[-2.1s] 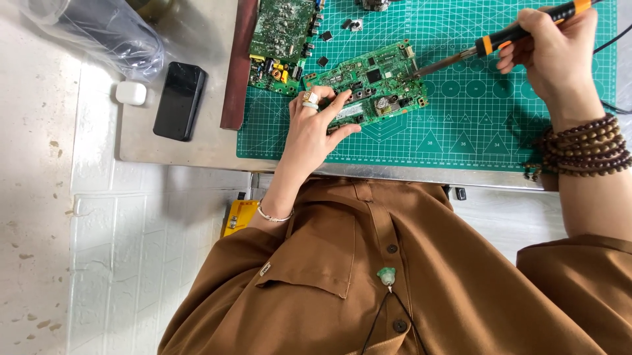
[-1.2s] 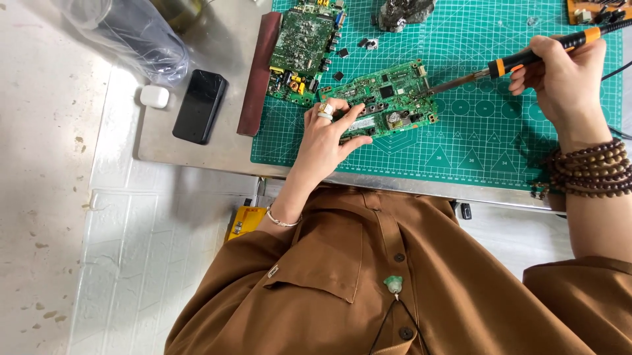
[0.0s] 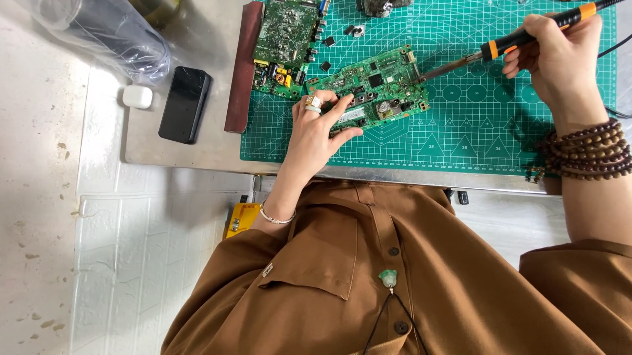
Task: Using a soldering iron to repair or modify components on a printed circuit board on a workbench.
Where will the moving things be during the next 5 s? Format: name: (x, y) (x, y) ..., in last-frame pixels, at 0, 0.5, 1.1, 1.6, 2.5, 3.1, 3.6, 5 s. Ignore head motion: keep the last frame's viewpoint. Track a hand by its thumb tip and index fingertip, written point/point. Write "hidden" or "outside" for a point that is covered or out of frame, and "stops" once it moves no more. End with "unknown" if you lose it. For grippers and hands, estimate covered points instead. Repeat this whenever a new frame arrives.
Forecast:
black and orange soldering iron: (505, 44) (503, 56) (503, 49) (503, 48) (505, 51) (489, 56) (508, 53) (508, 55)
green circuit board with white label: (366, 93) (366, 93) (366, 93) (366, 92) (367, 94) (367, 93) (366, 94) (377, 104)
left hand: (361, 131)/(351, 100) (361, 131)/(351, 100) (360, 131)/(352, 99) (362, 130)/(351, 99) (361, 131)/(351, 99) (361, 132)/(352, 99) (361, 132)/(351, 100) (392, 149)/(363, 113)
right hand: (523, 15)/(521, 40) (523, 25)/(533, 43) (521, 22)/(518, 49) (521, 22)/(519, 48) (523, 20)/(524, 43) (503, 29)/(502, 55) (529, 22)/(527, 44) (530, 29)/(523, 45)

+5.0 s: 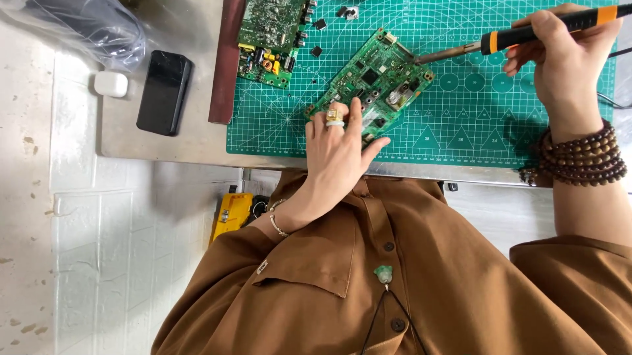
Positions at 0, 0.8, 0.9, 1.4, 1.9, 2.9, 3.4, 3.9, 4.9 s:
black and orange soldering iron: (510, 37) (521, 26) (527, 24) (492, 40) (468, 64) (446, 88) (446, 91) stops
green circuit board with white label: (370, 91) (388, 96) (381, 99) stops
left hand: (386, 139)/(355, 100) (386, 164)/(387, 104) (402, 163)/(385, 107) (398, 157)/(387, 104) (397, 158)/(385, 104) (392, 158)/(379, 105) stops
right hand: (534, 9)/(526, 26) outside/(532, 17) outside/(542, 15) (505, 23)/(494, 30) (465, 54)/(463, 52) (448, 88)/(449, 86) (446, 92)/(446, 88) (448, 92)/(450, 89) (452, 90)/(453, 87)

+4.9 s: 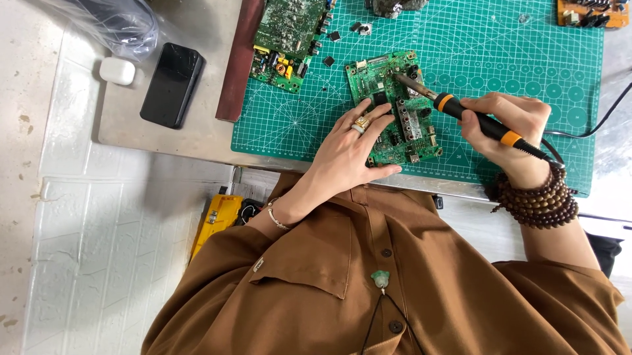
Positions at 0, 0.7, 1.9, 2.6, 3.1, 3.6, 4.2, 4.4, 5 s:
black and orange soldering iron: (460, 111) (463, 110) (448, 129) (441, 132) (452, 125) (443, 129) (433, 136) (431, 138) (455, 130)
right hand: (463, 110)/(463, 108) (467, 108)/(467, 109) (447, 133)/(452, 129) (437, 141)/(445, 135) (447, 131)/(454, 123) (437, 137)/(447, 133) (427, 144)/(436, 141) (425, 146)/(436, 144) (456, 133)/(460, 125)

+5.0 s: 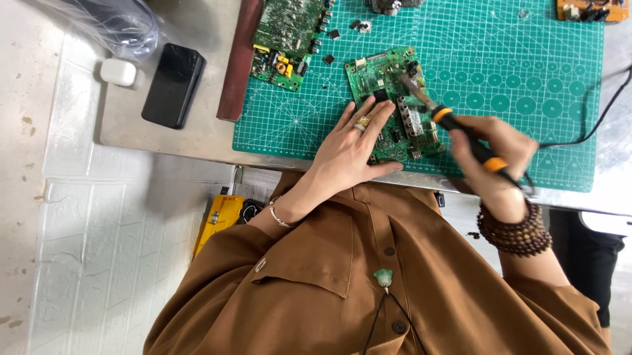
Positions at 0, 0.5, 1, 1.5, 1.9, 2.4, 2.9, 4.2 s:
black and orange soldering iron: (455, 127) (550, 39) (495, 44) (503, 38) (505, 37) (501, 39) stops
green circuit board with white label: (393, 106) (382, 108) (380, 94) stops
left hand: (401, 169)/(393, 105) (365, 168)/(376, 103) (377, 150)/(359, 91) (375, 145)/(370, 97) (377, 144)/(368, 95) (369, 137)/(369, 97) stops
right hand: (456, 130)/(460, 123) (579, 25)/(559, 33) (521, 17)/(519, 30) (529, 13)/(536, 21) (532, 14)/(538, 19) (527, 16)/(521, 27) (528, 16)/(527, 26) (524, 13)/(518, 29)

